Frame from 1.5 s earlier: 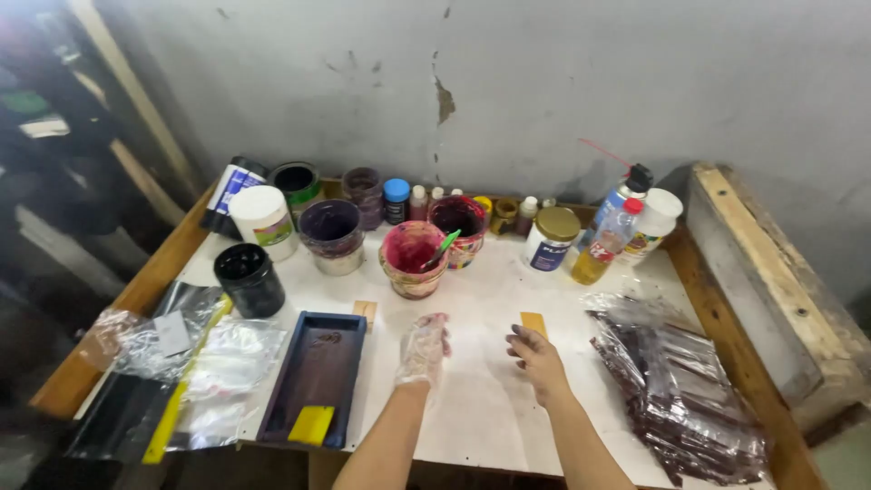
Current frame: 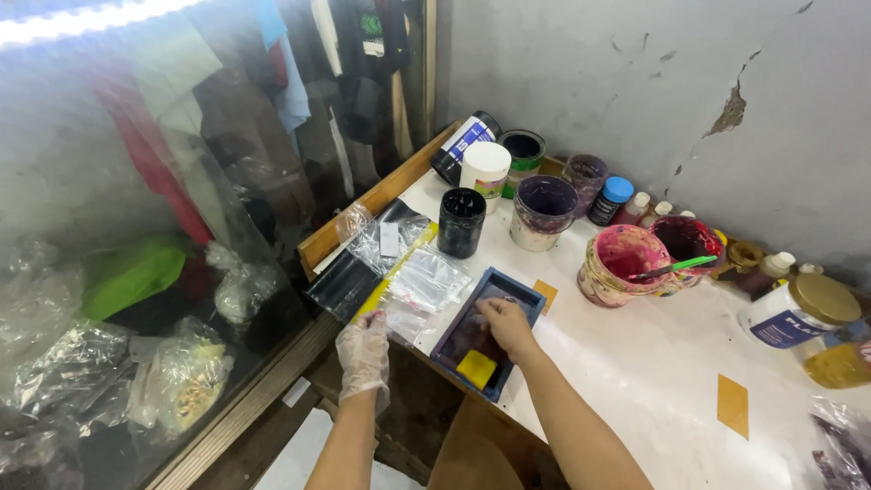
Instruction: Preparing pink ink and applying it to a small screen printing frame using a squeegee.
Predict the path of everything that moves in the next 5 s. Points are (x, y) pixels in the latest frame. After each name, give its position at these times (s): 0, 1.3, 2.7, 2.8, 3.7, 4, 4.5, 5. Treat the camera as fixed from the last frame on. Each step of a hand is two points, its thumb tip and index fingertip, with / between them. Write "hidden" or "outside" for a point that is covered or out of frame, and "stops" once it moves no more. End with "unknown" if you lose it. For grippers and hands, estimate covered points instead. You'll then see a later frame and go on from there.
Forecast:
clear plastic bag: (430, 282) (412, 283) (602, 345) (617, 362) (632, 353) stops
left hand: (387, 314)/(385, 316) (384, 304)/(359, 286) (555, 317)/(554, 319) (574, 324)/(570, 325) (564, 312)/(554, 310) (563, 323)/(541, 307) (557, 321)/(548, 306) (552, 325)/(545, 305)
right hand: (479, 301)/(474, 308) (424, 290)/(429, 272) (651, 373)/(666, 359) (670, 387)/(686, 376) (713, 391)/(747, 368) (719, 397)/(750, 366) (715, 394)/(752, 369) (710, 397)/(742, 371)

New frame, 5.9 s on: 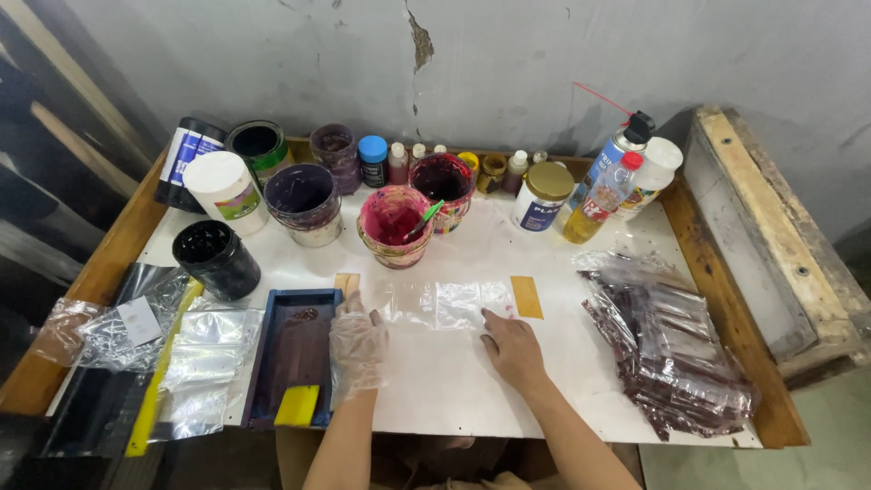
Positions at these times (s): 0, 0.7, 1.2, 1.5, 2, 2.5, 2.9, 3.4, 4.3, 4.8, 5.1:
left hand: (374, 316)/(357, 293) (444, 324)/(439, 304) (413, 315)/(397, 294) (390, 312)/(364, 292) (347, 291)/(337, 295) (364, 290)/(359, 296) (358, 300)/(358, 312) (349, 289)/(350, 294) (368, 287)/(358, 281) (393, 319)/(385, 304) (392, 317)/(383, 300)
right hand: (486, 336)/(486, 314) (474, 315)/(476, 285) (470, 316)/(477, 287) (471, 310)/(481, 281) (450, 326)/(458, 291) (449, 331)/(458, 295) (449, 328)/(457, 291) (379, 310)/(377, 304) (366, 317)/(363, 298) (523, 285)/(533, 280) (504, 291)/(509, 277)

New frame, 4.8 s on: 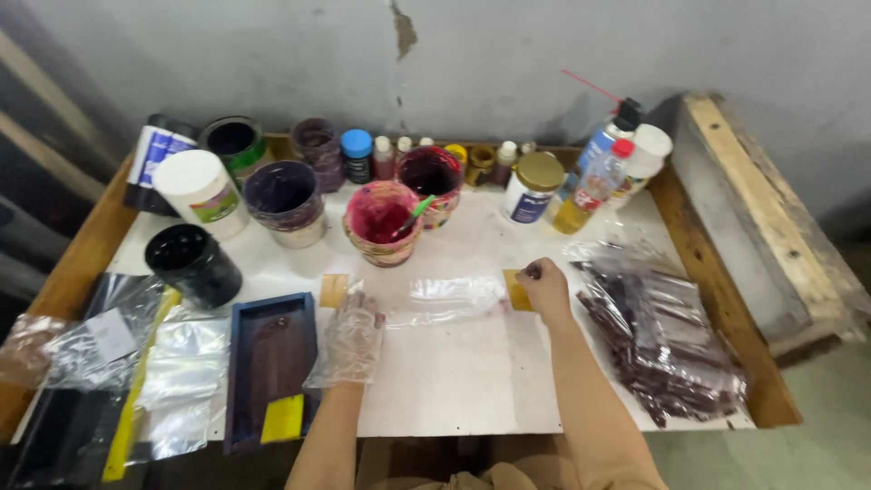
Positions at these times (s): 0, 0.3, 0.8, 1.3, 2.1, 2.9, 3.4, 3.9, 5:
left hand: (384, 316)/(376, 301) (383, 314)/(373, 297) (385, 315)/(372, 296) (398, 311)/(381, 291) (409, 316)/(376, 286) (433, 319)/(419, 295) (503, 323)/(482, 288) (480, 347)/(453, 297) (411, 309)/(373, 280)
right hand: (517, 276)/(526, 271) (497, 283)/(502, 269) (493, 278)/(492, 268) (501, 274)/(495, 267) (492, 286)/(509, 264) (504, 291)/(511, 259) (530, 299)/(539, 280) (450, 326)/(454, 292) (443, 307)/(468, 273)

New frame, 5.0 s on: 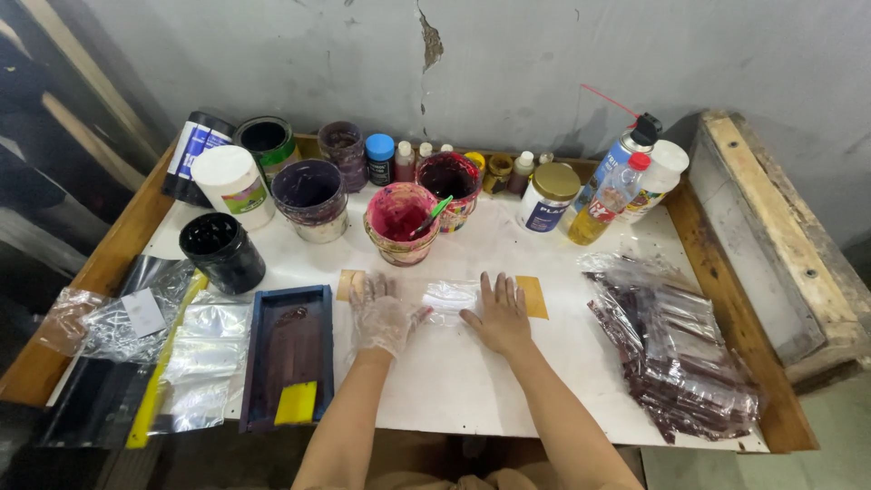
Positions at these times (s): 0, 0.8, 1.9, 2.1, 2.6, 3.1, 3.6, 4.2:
blue screen printing frame: (291, 355) (291, 355) (491, 314) (505, 302) (527, 314) (559, 319) (519, 301) (524, 300)
yellow squeegee: (297, 402) (297, 402) (499, 366) (512, 349) (538, 360) (566, 367) (530, 342) (537, 340)
left hand: (429, 307)/(392, 278) (235, 406)/(234, 413) (464, 360)/(450, 345) (478, 346)/(465, 338) (501, 358)/(489, 362) (523, 360)/(511, 360) (497, 338)/(484, 338) (502, 337)/(491, 337)
right hand: (460, 307)/(485, 276) (340, 357)/(347, 342) (514, 351)/(527, 322) (530, 337)/(540, 315) (554, 344)/(563, 328) (581, 354)/(591, 341) (548, 328)/(554, 315) (555, 324)/(560, 312)

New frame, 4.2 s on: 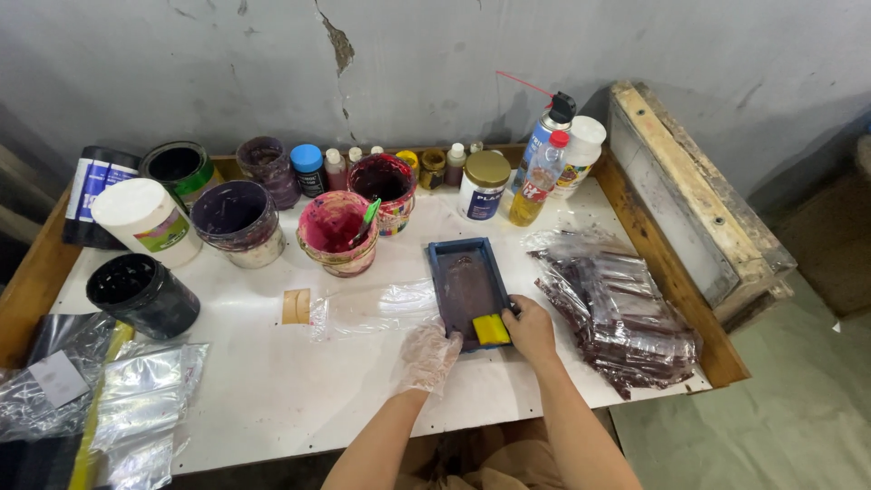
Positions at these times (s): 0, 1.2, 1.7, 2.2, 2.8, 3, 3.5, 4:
pink ink tub: (338, 233) (338, 233) (338, 233) (338, 233) (345, 235) (352, 235) (362, 252) (374, 256)
green-handled spatula: (366, 220) (366, 220) (366, 220) (366, 220) (373, 230) (382, 245) (405, 245) (436, 251)
left hand: (456, 333)/(446, 335) (450, 331)/(443, 331) (452, 332)/(444, 333) (344, 290)/(347, 288) (318, 255)/(319, 260) (334, 257)/(333, 259) (356, 276)/(350, 273) (367, 283)/(360, 279)
right hand: (506, 311)/(510, 298) (501, 312)/(504, 299) (501, 313)/(505, 300) (426, 252)/(436, 227) (369, 235)/(366, 216) (378, 252)/(376, 240) (416, 243)/(416, 237) (464, 244)/(468, 243)

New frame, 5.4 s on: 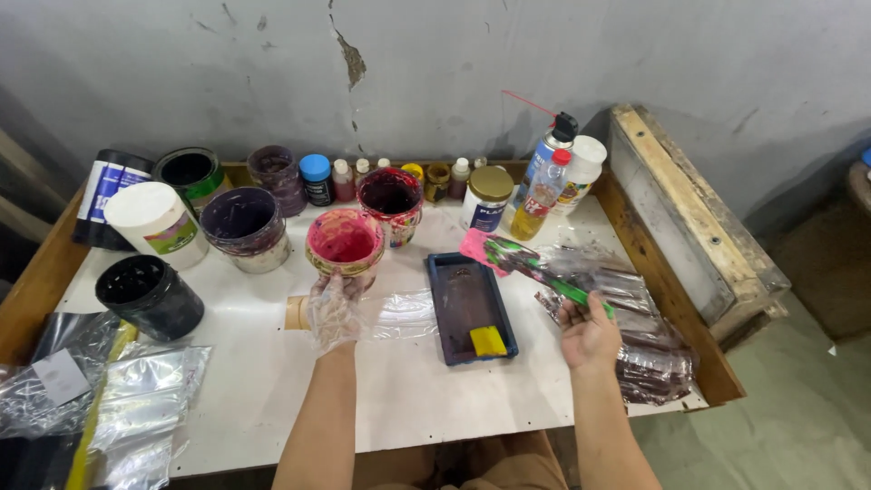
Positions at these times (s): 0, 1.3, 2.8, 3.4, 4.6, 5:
green-handled spatula: (536, 269) (380, 248) (379, 245) (378, 246) (399, 241) (416, 231)
left hand: (338, 266)/(332, 267) (371, 306)/(367, 304) (375, 310)/(371, 308) (370, 310)/(363, 307) (341, 268)/(327, 269) (337, 272)/(330, 272)
right hand: (592, 293)/(591, 300) (389, 247)/(387, 244) (397, 244)/(415, 206) (439, 268)/(438, 262) (427, 225)/(426, 229) (462, 228)/(460, 231)

